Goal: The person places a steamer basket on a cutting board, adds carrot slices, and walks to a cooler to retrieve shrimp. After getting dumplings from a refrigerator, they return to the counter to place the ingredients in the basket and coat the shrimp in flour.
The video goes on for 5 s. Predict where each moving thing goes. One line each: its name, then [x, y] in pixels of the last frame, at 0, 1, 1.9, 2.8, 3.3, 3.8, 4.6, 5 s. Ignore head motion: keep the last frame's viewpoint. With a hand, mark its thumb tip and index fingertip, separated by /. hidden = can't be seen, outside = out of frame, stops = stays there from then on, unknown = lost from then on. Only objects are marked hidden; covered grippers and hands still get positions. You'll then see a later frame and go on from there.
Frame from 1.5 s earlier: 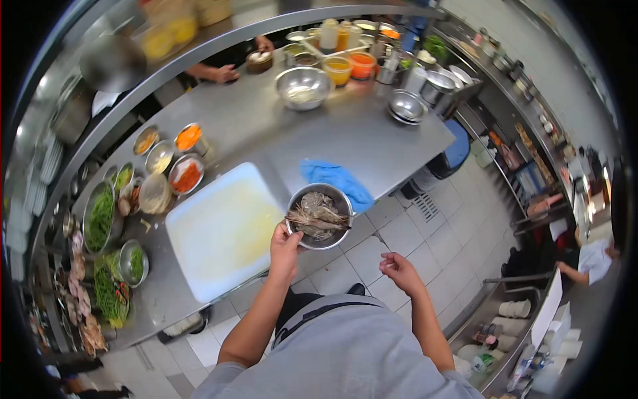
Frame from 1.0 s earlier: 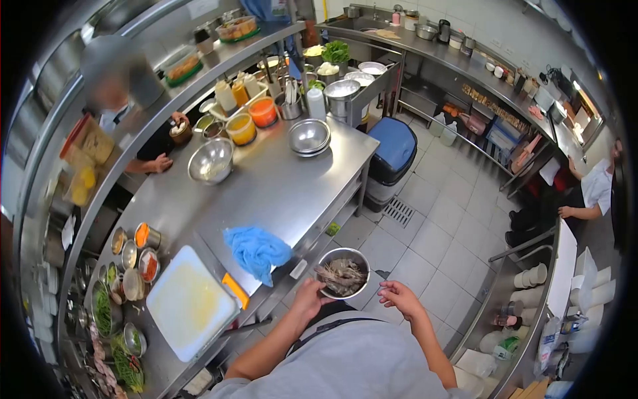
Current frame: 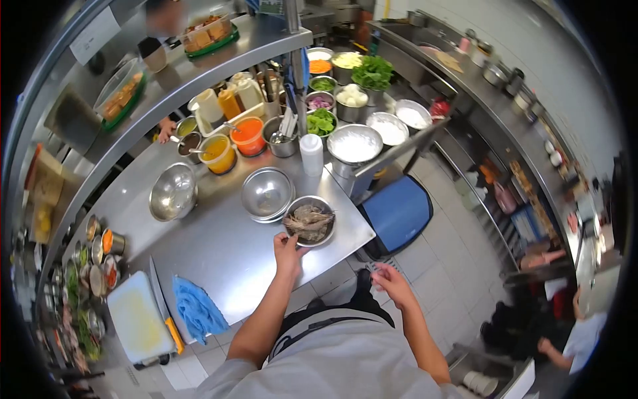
small steel bowl: [309, 221] [303, 219] [303, 219] [303, 218] [283, 316] outside outside outside
translucent white squeeze bottle: [312, 155] [287, 157] [343, 199] [360, 218] [315, 192] [292, 238] hidden hidden
left hand: [297, 234]/[289, 231] [337, 349]/[338, 350] [304, 352]/[305, 352] [304, 234]/[304, 241] [282, 336]/[282, 340] outside outside outside
right hand: [375, 274]/[376, 263] [286, 179]/[290, 150] [350, 208]/[340, 185] [355, 224]/[350, 202] [312, 204]/[315, 176] [272, 332]/[260, 321] [200, 378]/[204, 374] outside

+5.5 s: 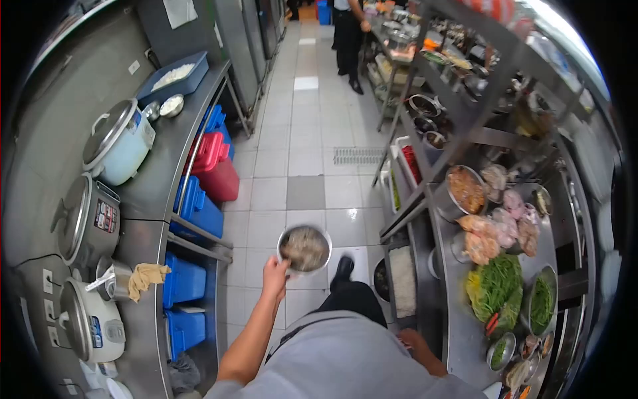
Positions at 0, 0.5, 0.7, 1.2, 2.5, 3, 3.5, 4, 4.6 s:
small steel bowl: [304, 249] [303, 128] [296, 125] [337, 49] [428, 36] stops
raw shrimp: hidden hidden hidden hidden hidden [432, 36] [423, 26] [417, 39] [419, 32]
left hand: [288, 260]/[285, 259] [293, 134]/[291, 133] [289, 129]/[287, 129] [328, 47]/[326, 46] [426, 30]/[431, 30] [428, 31]/[435, 33] [424, 21]/[428, 24] [419, 32]/[421, 36] [417, 26]/[421, 29]
right hand: [393, 332]/[394, 334] [365, 146]/[365, 145] [341, 106]/[340, 107] [376, 83]/[378, 87] [383, 93]/[381, 95] [416, 69]/[418, 75] [479, 114]/[483, 121] [481, 129]/[483, 133] [438, 48]/[438, 48]

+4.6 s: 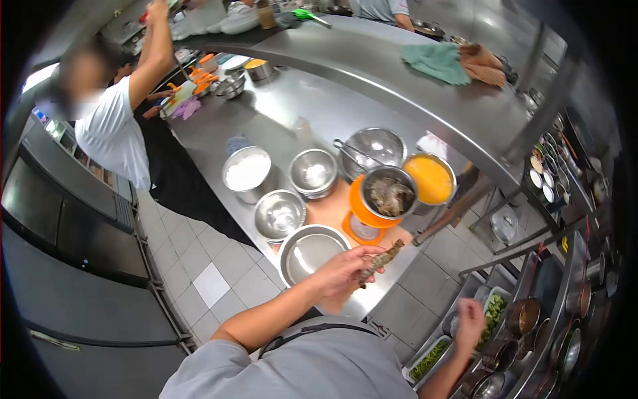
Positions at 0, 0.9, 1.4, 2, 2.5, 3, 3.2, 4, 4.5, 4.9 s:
raw shrimp: [379, 262] [284, 224] [246, 168] stops
raw shrimp: hidden hidden hidden [391, 187] [374, 184] [302, 209] [322, 216] [341, 232] [296, 212] [265, 169]
left hand: [371, 262]/[384, 250] [258, 214]/[266, 203] [243, 175]/[250, 162] [401, 198]/[405, 185] [398, 172]/[399, 168] [322, 187]/[336, 188] [353, 197]/[358, 190] [321, 231]/[335, 214] [265, 209]/[273, 196] [262, 170]/[263, 160]
right hand: [463, 304]/[462, 301] [261, 224]/[259, 215] [308, 259]/[310, 245] [471, 333]/[476, 329] [525, 342]/[524, 342] [523, 334]/[523, 338] [524, 337]/[525, 341] [330, 233]/[333, 229] [272, 206]/[274, 201] [286, 241]/[289, 225]

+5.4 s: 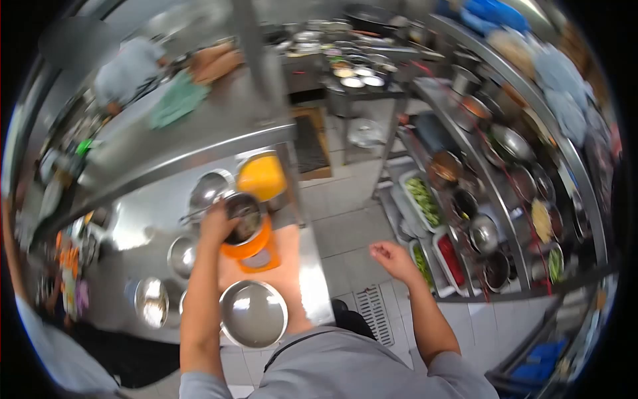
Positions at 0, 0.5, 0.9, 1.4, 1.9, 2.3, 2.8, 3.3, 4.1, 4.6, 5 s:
raw shrimp: hidden [220, 218] [189, 224] [186, 285] [228, 287] [234, 303] [209, 316] [182, 328] hidden hidden hidden
raw shrimp: hidden hidden hidden [233, 223] [233, 223] [233, 223] [233, 223] [233, 223] [228, 219] [221, 226] [189, 241]
left hand: [239, 218]/[222, 194] [237, 214]/[230, 188] [204, 206]/[197, 199] [166, 267]/[175, 255] [198, 272]/[204, 263] [196, 309]/[185, 292] [170, 332]/[164, 318] [155, 321]/[153, 309] [232, 222]/[237, 210] [219, 226]/[219, 214] [189, 240]/[184, 225]
right hand: [373, 253]/[372, 246] [467, 177]/[469, 180] [460, 177]/[465, 179] [459, 180]/[463, 180] [357, 223]/[357, 222] [187, 314]/[186, 311] [171, 334]/[172, 332] [184, 331]/[181, 320] [465, 204]/[465, 201] [461, 178]/[463, 176] [462, 183]/[464, 181]

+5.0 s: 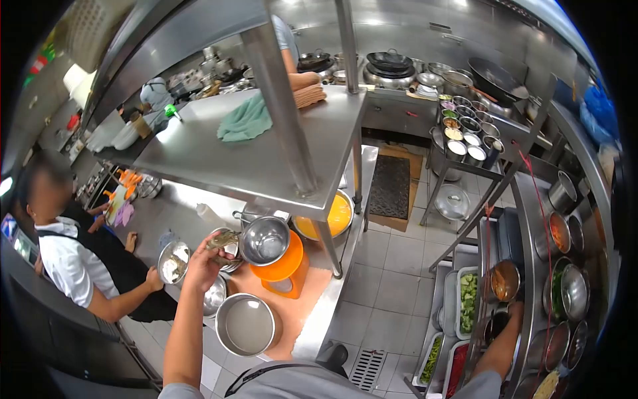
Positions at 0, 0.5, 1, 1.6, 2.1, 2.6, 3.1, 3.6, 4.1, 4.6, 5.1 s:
small steel bowl: [265, 240] [265, 240] [265, 240] [265, 240] [265, 240] [314, 333] [274, 337] [149, 298] [147, 299] [157, 293] [157, 293]
raw shrimp: [221, 242] [195, 282] [197, 312] [165, 313] [171, 266] [186, 261] [186, 261] hidden hidden hidden hidden
left hand: [216, 246]/[220, 229] [177, 285]/[188, 265] [179, 328]/[179, 311] [148, 316]/[151, 308] [158, 271]/[160, 257] [152, 291]/[153, 284] [151, 302]/[155, 301] [132, 299]/[135, 300] [136, 307]/[136, 310] [146, 299]/[146, 299] [146, 298]/[144, 298]
right hand: [513, 302]/[515, 301] [504, 297]/[504, 296] [167, 330]/[168, 328] [153, 333]/[148, 322] [251, 271]/[258, 260] [300, 362]/[304, 359] [263, 358]/[267, 357] [145, 310]/[142, 303] [154, 272]/[157, 266] [161, 276]/[164, 272] [161, 276]/[167, 270]

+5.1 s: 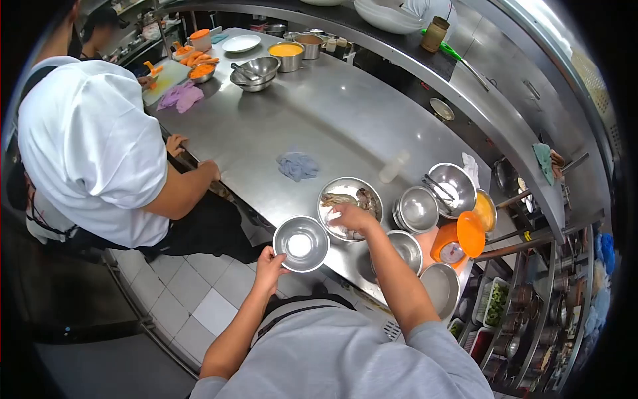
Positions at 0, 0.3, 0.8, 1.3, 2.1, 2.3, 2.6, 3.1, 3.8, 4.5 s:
small steel bowl: [301, 244] [298, 245] [297, 249] [297, 249] [295, 250] [294, 252] [289, 248] [292, 243] [297, 223] [283, 239]
left hand: [284, 252]/[281, 252] [283, 251]/[278, 251] [283, 254]/[277, 254] [282, 255]/[277, 256] [281, 256]/[276, 257] [281, 256]/[276, 258] [275, 255]/[271, 256] [276, 250]/[272, 252] [283, 232]/[278, 234] [273, 246]/[268, 249]
right hand: [330, 224]/[333, 214] [351, 190]/[348, 179] [341, 207]/[336, 193] [348, 200]/[342, 191] [345, 196]/[343, 181] [343, 201]/[338, 185] [352, 194]/[349, 181] [345, 204]/[347, 188] [331, 201]/[326, 182] [346, 209]/[343, 202]

